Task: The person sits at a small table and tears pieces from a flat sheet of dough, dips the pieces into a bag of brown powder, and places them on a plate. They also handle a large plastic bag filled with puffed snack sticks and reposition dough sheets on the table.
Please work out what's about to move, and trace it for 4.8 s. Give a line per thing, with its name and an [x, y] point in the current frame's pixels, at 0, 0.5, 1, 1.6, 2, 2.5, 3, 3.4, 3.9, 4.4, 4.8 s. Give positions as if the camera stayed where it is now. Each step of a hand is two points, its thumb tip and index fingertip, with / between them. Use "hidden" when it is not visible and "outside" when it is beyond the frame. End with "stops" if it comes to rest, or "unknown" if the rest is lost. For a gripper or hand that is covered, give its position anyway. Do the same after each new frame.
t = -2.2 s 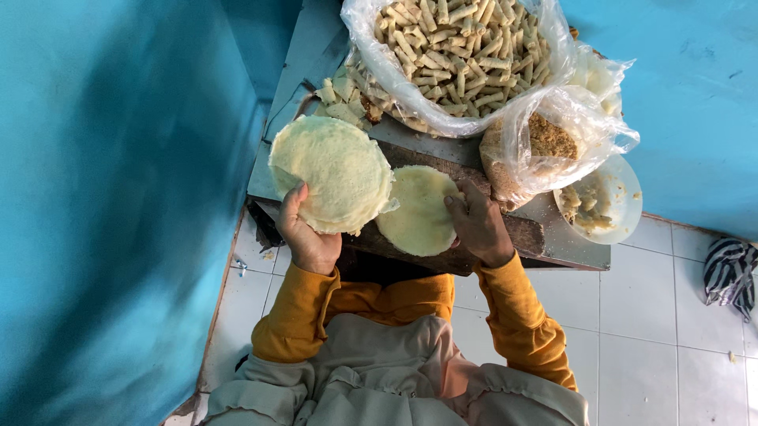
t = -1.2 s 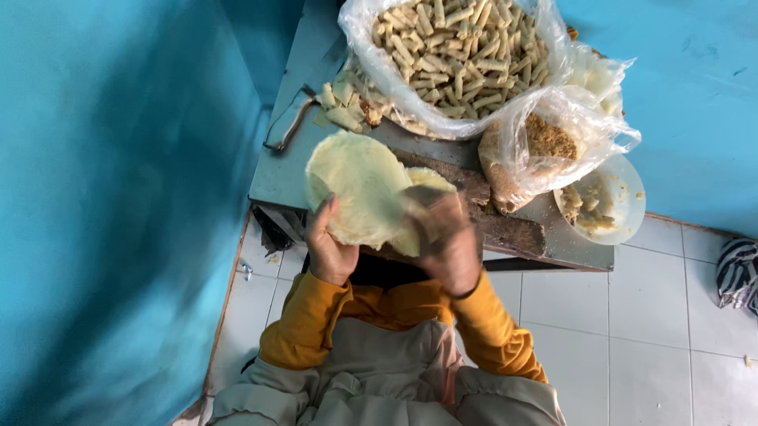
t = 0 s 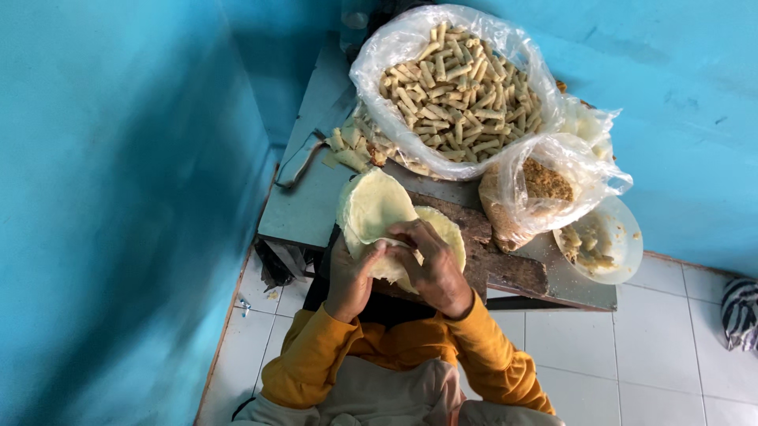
stack of round dough sheets: [372, 220] [379, 230] [329, 202] [330, 203] [334, 203] [341, 207] [340, 212] [344, 213] [377, 225] [391, 237] [390, 263]
thin round dough sheet: hidden [416, 256] [465, 251] [423, 249] stops
thin round dough sheet: hidden hidden hidden hidden hidden hidden hidden hidden hidden [438, 261] [476, 255]
left hand: [379, 246]/[376, 223] [374, 242]/[373, 229] [299, 208]/[306, 191] [300, 209]/[308, 193] [305, 209]/[312, 193] [311, 212]/[318, 198] [309, 217]/[316, 200] [316, 218]/[323, 202] [349, 234]/[364, 217] [396, 259]/[395, 244] [382, 280]/[380, 263]
right hand: [403, 248]/[399, 233] [435, 252]/[427, 227] [481, 222]/[477, 217] [449, 233]/[450, 220] [442, 228]/[440, 216] [429, 214]/[431, 211] [433, 220]/[432, 205] [443, 216]/[441, 207] [439, 256]/[439, 235] [443, 237]/[435, 229] [476, 225]/[472, 226]

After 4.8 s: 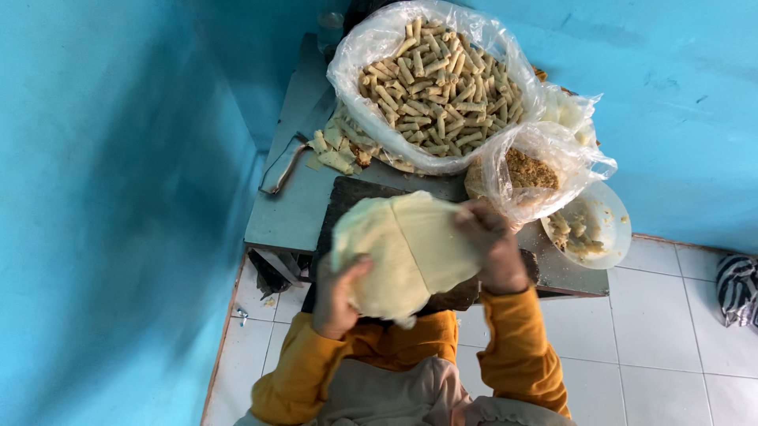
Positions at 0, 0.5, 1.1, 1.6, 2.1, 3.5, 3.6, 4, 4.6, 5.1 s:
stack of round dough sheets: [377, 260] [284, 233] [309, 236] [316, 236] [358, 231] [379, 231] [381, 231] [386, 230] [381, 235] [377, 242]
thin round dough sheet: [436, 240] [439, 208] [399, 240] [402, 230] stops
pale round dough sheet: hidden hidden hidden hidden hidden hidden hidden hidden [410, 245] [473, 230]
left hand: [369, 278]/[367, 261] [254, 252]/[261, 227] [281, 250]/[287, 236] [288, 248]/[295, 234] [328, 241]/[341, 221] [390, 261]/[385, 231] [392, 262]/[386, 231] [399, 269]/[395, 236] [380, 254]/[383, 248] [342, 245]/[355, 238]
right hand: [458, 217]/[455, 218] [462, 209]/[453, 199] [439, 234]/[441, 230] [449, 232]/[454, 219] [426, 230]/[427, 219] [406, 261]/[402, 257] [409, 257]/[404, 257] [402, 260]/[401, 253] [441, 232]/[435, 228] [516, 210]/[502, 198]

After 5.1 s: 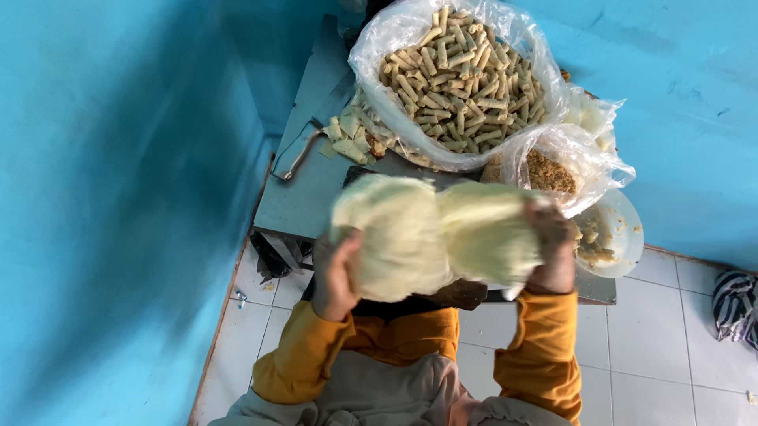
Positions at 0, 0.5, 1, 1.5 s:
stack of round dough sheets: [388, 237] [358, 152] [358, 170] [358, 170]
pale round dough sheet: [488, 231] [489, 240] [472, 244] [437, 257]
left hand: [354, 237]/[367, 231] [332, 169]/[329, 147] [384, 208]/[394, 186] [371, 226]/[422, 228]
right hand: [534, 214]/[520, 201] [534, 219]/[515, 207] [497, 228]/[478, 223] [481, 224]/[468, 232]

